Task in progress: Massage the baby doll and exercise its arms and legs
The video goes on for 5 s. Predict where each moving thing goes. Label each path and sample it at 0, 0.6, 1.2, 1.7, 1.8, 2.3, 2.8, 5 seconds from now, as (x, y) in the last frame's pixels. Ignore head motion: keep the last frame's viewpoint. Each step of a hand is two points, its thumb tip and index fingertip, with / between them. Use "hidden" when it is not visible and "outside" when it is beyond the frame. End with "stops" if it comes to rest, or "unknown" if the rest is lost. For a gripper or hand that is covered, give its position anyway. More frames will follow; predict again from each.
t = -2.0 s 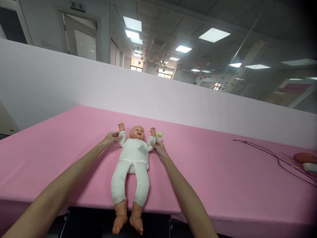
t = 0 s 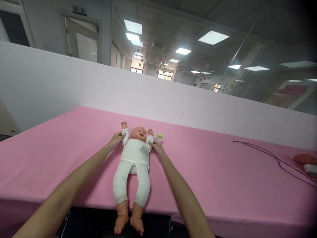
baby doll in white outfit: (135, 158) (134, 157) (134, 158) (134, 158) (134, 158) (134, 157) (134, 158) (135, 165)
left hand: (128, 134)/(126, 137) (119, 149)/(120, 148) (128, 135)/(126, 138) (120, 146)/(120, 142) (118, 151)/(120, 147) (112, 141)/(102, 132) (106, 143)/(100, 142) (132, 140)/(148, 137)
right hand: (148, 143)/(150, 143) (153, 154)/(152, 151) (149, 142)/(151, 144) (153, 152)/(151, 148) (153, 154)/(152, 152) (159, 147)/(160, 145) (168, 148)/(169, 151) (134, 145)/(138, 131)

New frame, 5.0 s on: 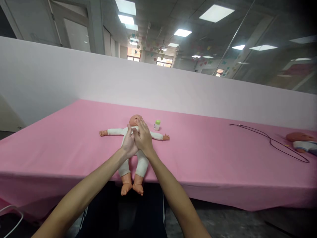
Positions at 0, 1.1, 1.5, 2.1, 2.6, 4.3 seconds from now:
left hand: (131, 124)/(146, 122) (134, 140)/(129, 134) (140, 137)/(136, 131) (134, 140)/(129, 134) (138, 134)/(133, 129) (136, 133)/(134, 128)
right hand: (133, 128)/(136, 117) (137, 141)/(143, 134) (132, 138)/(132, 131) (137, 141)/(141, 135) (139, 135)/(142, 129) (139, 133)/(141, 128)

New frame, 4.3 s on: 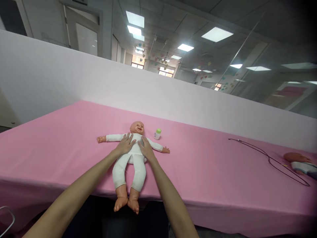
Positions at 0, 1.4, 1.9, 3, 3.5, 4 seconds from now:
left hand: (136, 141)/(133, 135) (109, 181)/(109, 174) (124, 145)/(125, 142) (114, 173)/(115, 167) (124, 149)/(124, 146) (102, 190)/(104, 184)
right hand: (138, 141)/(141, 136) (166, 138)/(165, 140) (147, 136)/(146, 141) (162, 134)/(163, 138) (144, 137)/(143, 140) (165, 136)/(166, 142)

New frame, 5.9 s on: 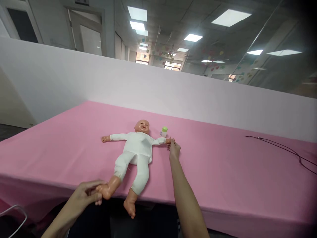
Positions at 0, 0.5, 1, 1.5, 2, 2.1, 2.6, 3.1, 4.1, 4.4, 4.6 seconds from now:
left hand: (106, 191)/(110, 184) (127, 151)/(128, 149) (104, 197)/(107, 191) (131, 150)/(132, 147) (114, 200)/(115, 192) (120, 207)/(120, 199) (109, 154)/(110, 152) (115, 141)/(106, 142) (135, 137)/(133, 136) (115, 127)/(116, 133) (119, 127)/(120, 131)
right hand: (170, 135)/(169, 141) (149, 138)/(149, 142) (171, 135)/(170, 142) (149, 139)/(150, 143) (172, 141)/(172, 146) (172, 143)/(171, 146) (153, 175)/(155, 177) (140, 215)/(147, 185) (147, 153)/(147, 148) (158, 205)/(157, 188) (152, 199)/(152, 184)

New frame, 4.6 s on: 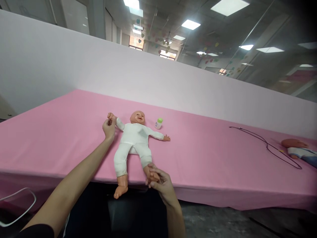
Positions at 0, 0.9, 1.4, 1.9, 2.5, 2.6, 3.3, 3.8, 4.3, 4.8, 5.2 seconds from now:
left hand: (115, 118)/(116, 122) (115, 117)/(115, 121) (128, 125)/(127, 124) unknown
right hand: (149, 183)/(149, 169) (148, 185)/(148, 171) (144, 155)/(143, 147) (148, 161)/(147, 153) (145, 193)/(145, 177) (145, 191)/(145, 176) (140, 180)/(141, 166) (141, 147)/(141, 139) (143, 189)/(144, 175) (136, 145)/(139, 139) (144, 189)/(145, 174)

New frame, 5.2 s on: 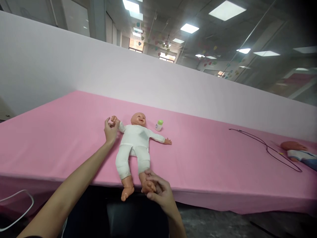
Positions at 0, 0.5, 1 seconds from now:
left hand: (118, 121)/(112, 118) (109, 125)/(107, 123) (137, 121)/(129, 114)
right hand: (145, 193)/(146, 177) (148, 209)/(147, 189) (160, 143)/(155, 146)

